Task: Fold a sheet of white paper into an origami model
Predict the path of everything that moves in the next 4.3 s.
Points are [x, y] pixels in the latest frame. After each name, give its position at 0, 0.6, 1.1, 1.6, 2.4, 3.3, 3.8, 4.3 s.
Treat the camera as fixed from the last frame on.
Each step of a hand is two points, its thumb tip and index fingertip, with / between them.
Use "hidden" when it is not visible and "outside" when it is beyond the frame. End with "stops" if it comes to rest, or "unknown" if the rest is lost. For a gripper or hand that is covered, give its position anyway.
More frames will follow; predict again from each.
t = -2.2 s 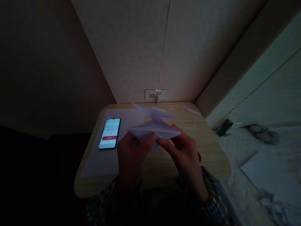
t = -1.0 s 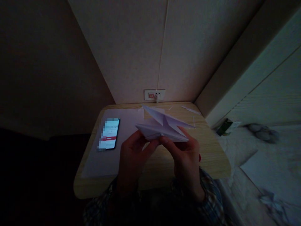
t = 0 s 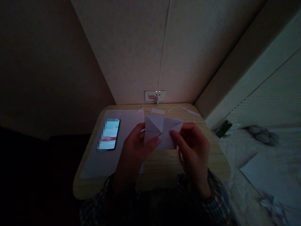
white folded origami paper: [162, 132] [159, 130] [157, 131] [153, 130] [151, 133] [154, 145] stops
left hand: [164, 139]/[156, 126] [161, 133]/[153, 125] [159, 132]/[153, 124] [158, 128]/[149, 122] [158, 137]/[140, 118] [156, 146]/[150, 139] [159, 147]/[153, 140] [165, 146]/[152, 139]
right hand: [170, 131]/[175, 131] [170, 136]/[183, 123] [173, 145]/[163, 143] [174, 143]/[168, 131] [160, 139]/[164, 141] [163, 144]/[168, 143] [167, 138]/[169, 143] [166, 137]/[169, 145]

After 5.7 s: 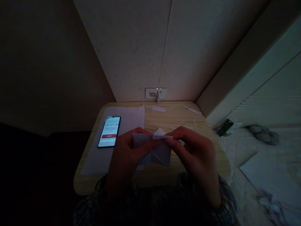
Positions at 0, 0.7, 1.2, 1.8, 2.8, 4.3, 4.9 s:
white folded origami paper: [155, 146] [156, 149] [158, 151] [157, 149] [157, 148] [152, 138] [152, 138]
left hand: [163, 142]/[153, 142] [162, 139]/[158, 144] [162, 138]/[160, 145] [159, 138]/[156, 146] [167, 147]/[162, 137] [156, 134]/[150, 127] [156, 133]/[150, 127]
right hand: [164, 137]/[165, 144] [166, 136]/[168, 148] [168, 135]/[170, 149] [165, 136]/[170, 153] [158, 140]/[163, 146] [166, 156]/[163, 145] [171, 152]/[163, 144]

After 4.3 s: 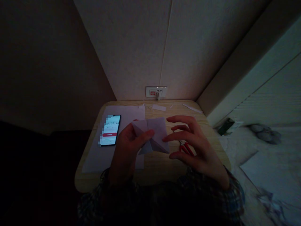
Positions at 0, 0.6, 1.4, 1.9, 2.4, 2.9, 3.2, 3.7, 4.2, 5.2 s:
white folded origami paper: [152, 135] [152, 136] [155, 132] [159, 135] [159, 138] [158, 138] [159, 141] [159, 140] [160, 142] [160, 143]
left hand: [156, 131]/[150, 124] [156, 130]/[150, 124] [158, 127]/[153, 123] [165, 140]/[156, 136] [167, 141]/[159, 131] [166, 138]/[160, 132] [164, 135]/[158, 142] [163, 134]/[161, 136] [163, 137]/[161, 138] [162, 137]/[163, 142]
right hand: [166, 154]/[162, 143] [170, 150]/[162, 141] [166, 130]/[168, 133] [169, 128]/[173, 134] [166, 129]/[170, 134] [165, 130]/[171, 131] [162, 133]/[169, 135] [163, 133]/[170, 135] [158, 135]/[169, 130] [162, 134]/[170, 141]

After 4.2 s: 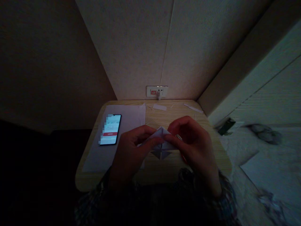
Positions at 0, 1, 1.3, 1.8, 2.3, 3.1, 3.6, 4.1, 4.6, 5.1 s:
left hand: [165, 137]/[163, 138] [164, 137]/[164, 142] [164, 140]/[165, 147] [168, 141]/[163, 146] [170, 144]/[162, 145] [165, 148]/[161, 145] [160, 139]/[154, 136] [165, 139]/[158, 136] [163, 141]/[158, 133] [162, 140]/[157, 133]
right hand: [160, 135]/[171, 130] [163, 134]/[172, 141] [166, 134]/[174, 143] [161, 134]/[169, 142] [163, 132]/[168, 141] [167, 128]/[171, 134] [162, 135]/[169, 142] [162, 132]/[175, 143] [162, 135]/[170, 143] [161, 137]/[169, 144]

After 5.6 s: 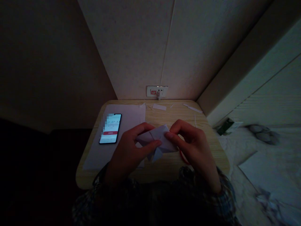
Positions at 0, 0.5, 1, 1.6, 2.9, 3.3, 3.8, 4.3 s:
left hand: [162, 140]/[158, 136] [161, 137]/[158, 141] [162, 136]/[160, 143] [165, 141]/[159, 132] [159, 139]/[152, 122] [158, 142]/[158, 126] [163, 140]/[160, 125] [160, 139]/[151, 116]
right hand: [165, 133]/[172, 141] [161, 135]/[169, 142] [167, 130]/[174, 139] [172, 126]/[176, 135] [170, 132]/[176, 142] [164, 134]/[168, 141] [164, 134]/[172, 143] [172, 128]/[176, 134]

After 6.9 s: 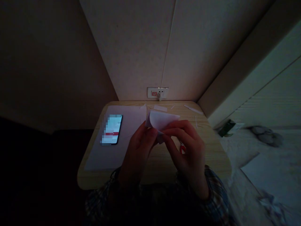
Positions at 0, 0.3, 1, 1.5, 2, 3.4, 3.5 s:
white folded origami paper: [160, 124] [158, 127] [167, 145] [166, 145] [167, 147] [166, 154] [166, 154]
left hand: [159, 126]/[162, 121] [155, 123]/[160, 123] [170, 140]/[173, 143] [171, 146]/[170, 148] [175, 149]/[173, 151] [172, 144]/[168, 151] [171, 145]/[167, 154]
right hand: [163, 134]/[160, 138] [159, 138]/[159, 135] [166, 131]/[171, 139] [163, 135]/[167, 143] [166, 134]/[167, 141] [164, 137]/[168, 145] [164, 137]/[166, 144]

